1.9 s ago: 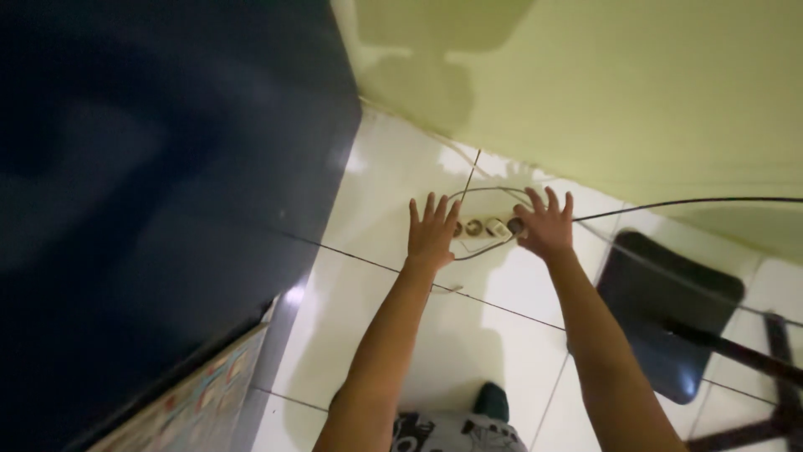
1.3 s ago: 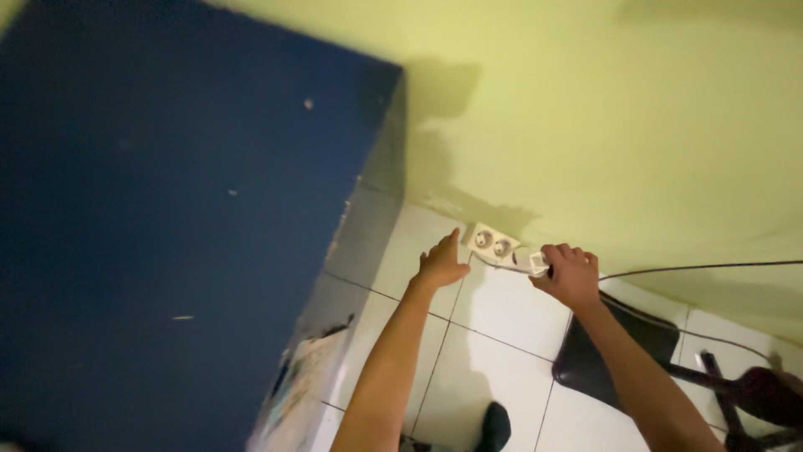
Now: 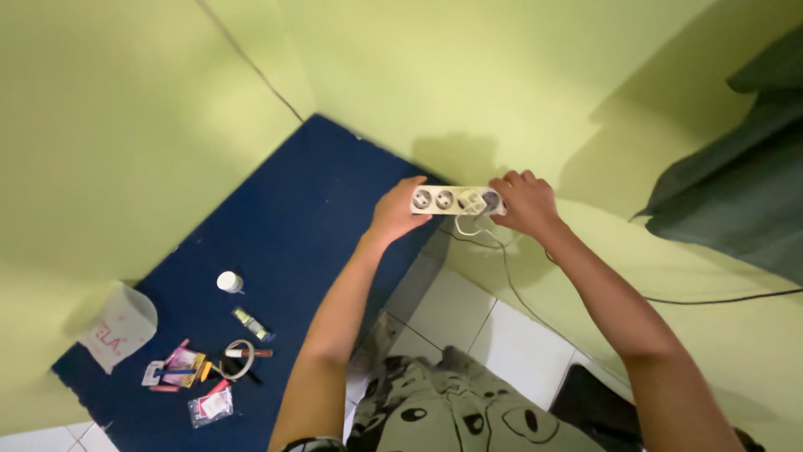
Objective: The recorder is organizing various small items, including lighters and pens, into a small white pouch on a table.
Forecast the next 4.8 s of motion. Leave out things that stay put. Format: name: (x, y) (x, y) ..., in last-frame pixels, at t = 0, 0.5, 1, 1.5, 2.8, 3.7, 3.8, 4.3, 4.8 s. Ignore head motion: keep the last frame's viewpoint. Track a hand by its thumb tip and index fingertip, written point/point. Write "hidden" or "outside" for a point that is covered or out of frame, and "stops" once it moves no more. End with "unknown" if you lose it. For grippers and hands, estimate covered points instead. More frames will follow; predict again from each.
white power strip: (467, 201) (424, 175) (416, 173) (422, 169) (376, 235) (384, 243) (385, 248) (385, 247) (391, 262)
left hand: (429, 216)/(424, 177) (400, 196)/(388, 163) (390, 199)/(374, 167) (389, 200)/(373, 168) (355, 263)/(337, 241) (352, 253)/(326, 238) (346, 270)/(321, 256) (342, 325)/(317, 314) (391, 338)/(368, 317)
right hand: (495, 219)/(493, 186) (467, 185)/(459, 154) (482, 231)/(505, 210) (475, 217)/(491, 203) (427, 236)/(428, 233) (418, 247)/(406, 225) (418, 254)/(408, 232) (409, 270)/(409, 245) (406, 290)/(406, 255)

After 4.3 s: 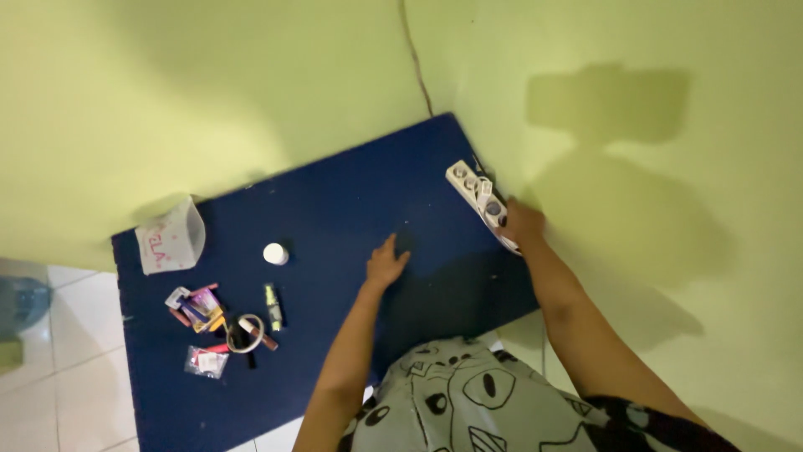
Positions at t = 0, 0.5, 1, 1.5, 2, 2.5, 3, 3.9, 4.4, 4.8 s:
white power strip: (483, 201) (482, 216) (476, 228) (468, 254) stops
white pouch with pink lettering: (171, 236) (171, 236) (171, 236) (171, 236) (171, 236) (171, 236) (171, 236) (10, 352) (53, 385) (22, 394)
left hand: (409, 253)/(392, 231) (449, 288)/(436, 258) (430, 304)/(416, 270) (344, 342)/(324, 301) (215, 387)/(176, 358) (150, 365)/(119, 341) (138, 359)/(106, 334) (119, 335)/(93, 325) (83, 363)/(82, 342) (55, 373)/(53, 357)
right hand: (497, 235)/(510, 209) (485, 252)/(502, 218) (480, 259)/(488, 229) (367, 293)/(359, 265) (235, 341)/(209, 323) (162, 344)/(137, 329) (173, 313)/(162, 293) (128, 374)/(117, 367) (147, 353)/(129, 340) (130, 359)/(121, 350)

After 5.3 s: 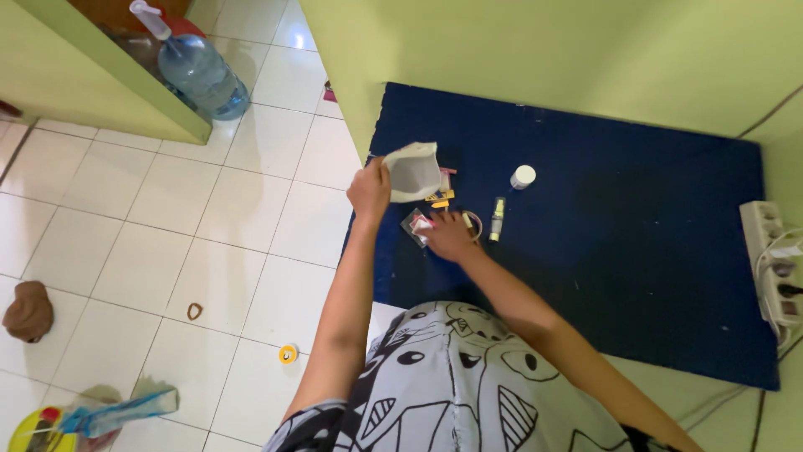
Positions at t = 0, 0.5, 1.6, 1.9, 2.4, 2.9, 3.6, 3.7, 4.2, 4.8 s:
white pouch with pink lettering: (412, 173) (408, 187) (428, 196) (429, 195) (422, 203) (407, 235) (401, 255) (402, 256) (411, 248) (412, 271)
small clear plastic packet: (418, 227) (422, 230) (418, 202) (418, 203) hidden hidden hidden hidden hidden hidden
small clear spray bottle: (497, 218) (497, 218) (497, 218) (494, 209) (478, 190) (459, 202) (407, 259) hidden hidden hidden
left hand: (383, 163)/(383, 160) (382, 177)/(384, 165) (404, 180)/(408, 168) (405, 179)/(407, 169) (399, 188)/(400, 176) (384, 226)/(385, 215) (393, 234)/(397, 225) (396, 236)/(397, 226) (403, 262)/(376, 242) (392, 264)/(378, 253)
right hand: (427, 242)/(413, 230) (429, 237)/(422, 230) (488, 204)/(495, 186) (488, 218)/(504, 189) (472, 199)/(491, 160) (455, 204)/(477, 175) (412, 261)/(392, 247) (414, 260)/(394, 245) (402, 263)/(397, 248) (407, 275)/(399, 273)

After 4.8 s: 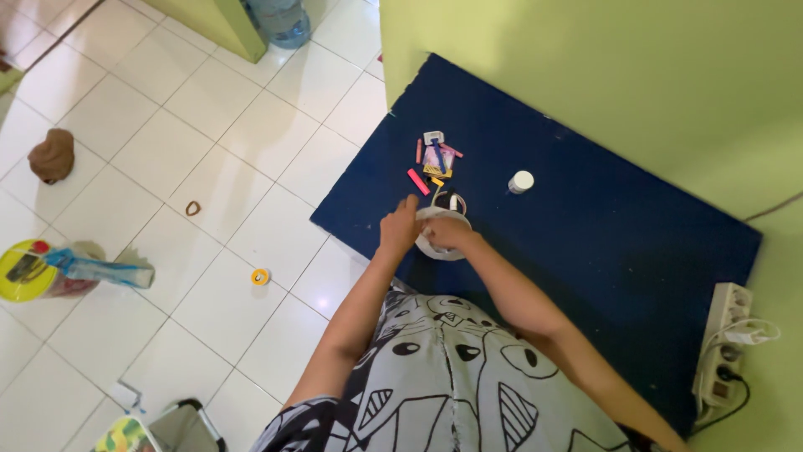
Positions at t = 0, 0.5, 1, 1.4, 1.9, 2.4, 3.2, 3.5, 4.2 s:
white pouch with pink lettering: (442, 234) (423, 228) (432, 241) (437, 237) (436, 230) (434, 231) (432, 225) (422, 226) (417, 233)
small white-capped jar: (521, 182) (521, 182) (521, 182) (507, 187) (455, 177) (432, 218) (424, 220) (422, 221) (421, 226)
left hand: (424, 220)/(414, 203) (399, 219)/(397, 219) (408, 217)/(401, 220) (415, 213)/(403, 215) (415, 216)/(424, 202) (420, 217)/(430, 196) (409, 223)/(425, 202) (390, 230)/(405, 208) (388, 234)/(403, 211)
right hand: (429, 236)/(421, 232) (420, 236)/(408, 225) (466, 181)/(465, 175) (496, 206)/(496, 185) (456, 186)/(461, 165) (435, 227)/(430, 205) (433, 230)/(428, 225) (429, 197)/(425, 194) (446, 209)/(444, 198)

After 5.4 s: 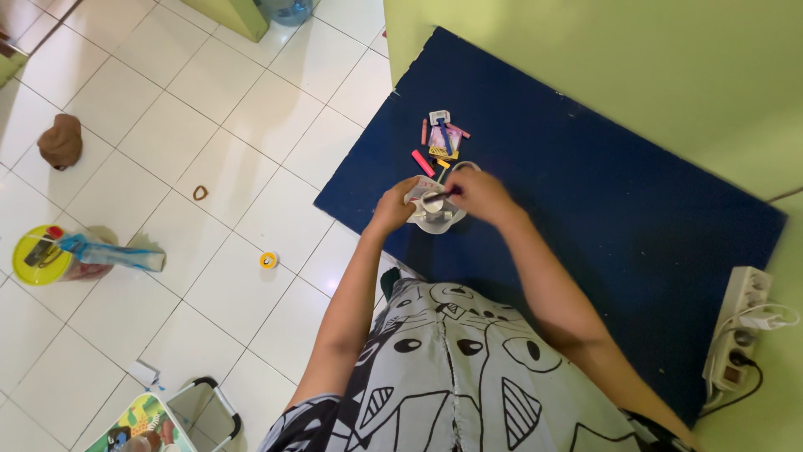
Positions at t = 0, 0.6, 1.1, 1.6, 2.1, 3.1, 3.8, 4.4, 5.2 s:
white pouch with pink lettering: (434, 208) (422, 207) (429, 203) (430, 208) (425, 205) (409, 207) (409, 205) (409, 200) (402, 196)
small white-capped jar: (432, 203) hidden hidden hidden hidden hidden (390, 200) hidden hidden
black cosmetic pen: (440, 196) hidden hidden hidden hidden (405, 207) hidden hidden hidden
thin pale cosmetic pencil: (442, 176) (442, 176) (442, 176) (442, 176) (442, 176) (442, 176) (451, 174) (458, 173) hidden
left hand: (411, 205)/(418, 175) (410, 207)/(417, 178) (413, 206)/(424, 182) (404, 210)/(421, 180) (410, 206)/(397, 167) (388, 190)/(398, 195) (387, 193)/(354, 180) (388, 182)/(378, 163) (399, 186)/(400, 169)
right hand: (451, 199)/(449, 191) (426, 201)/(415, 193) (425, 214)/(418, 193) (420, 203)/(419, 183) (418, 204)/(419, 187) (410, 211)/(403, 196) (455, 188)/(446, 181) (461, 185)/(459, 177) (409, 199)/(408, 194)

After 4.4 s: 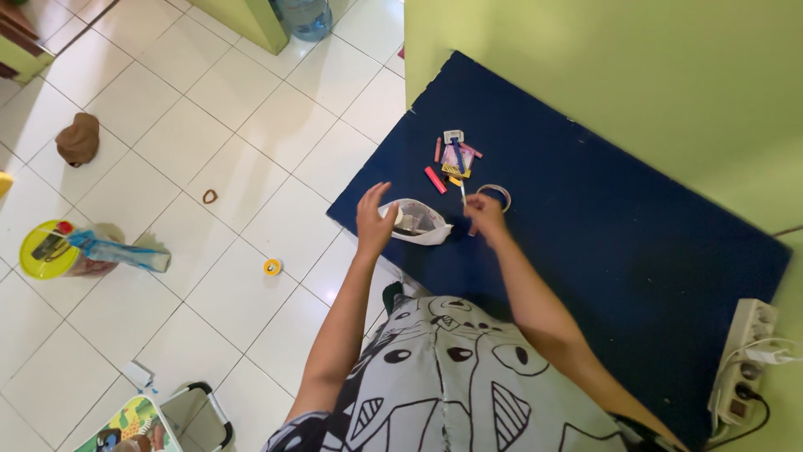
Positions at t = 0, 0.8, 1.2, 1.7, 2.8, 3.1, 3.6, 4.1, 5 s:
white pouch with pink lettering: (415, 222) (408, 218) (413, 221) (409, 222) (416, 222) (414, 220) (414, 221) (413, 224) (411, 245)
thin roll of tape: (493, 198) (493, 198) (489, 197) (479, 188) (394, 215) hidden hidden hidden hidden
lip gloss with white cap: (474, 229) (474, 229) (474, 229) (474, 229) (474, 229) (474, 229) (466, 216) (473, 224) (384, 274)
left hand: (396, 203)/(387, 184) (406, 208)/(408, 192) (403, 209)/(406, 193) (408, 210)/(413, 192) (391, 215)/(395, 204) (389, 215)/(391, 202) (393, 216)/(391, 199) (398, 215)/(395, 193) (398, 224)/(400, 211)
right hand: (466, 209)/(466, 202) (415, 221)/(415, 216) (468, 196)/(467, 189) (479, 199)/(481, 193) (421, 212)/(415, 210) (415, 202)/(409, 198) (469, 218)/(468, 210) (472, 234)/(474, 224) (429, 226)/(424, 202)

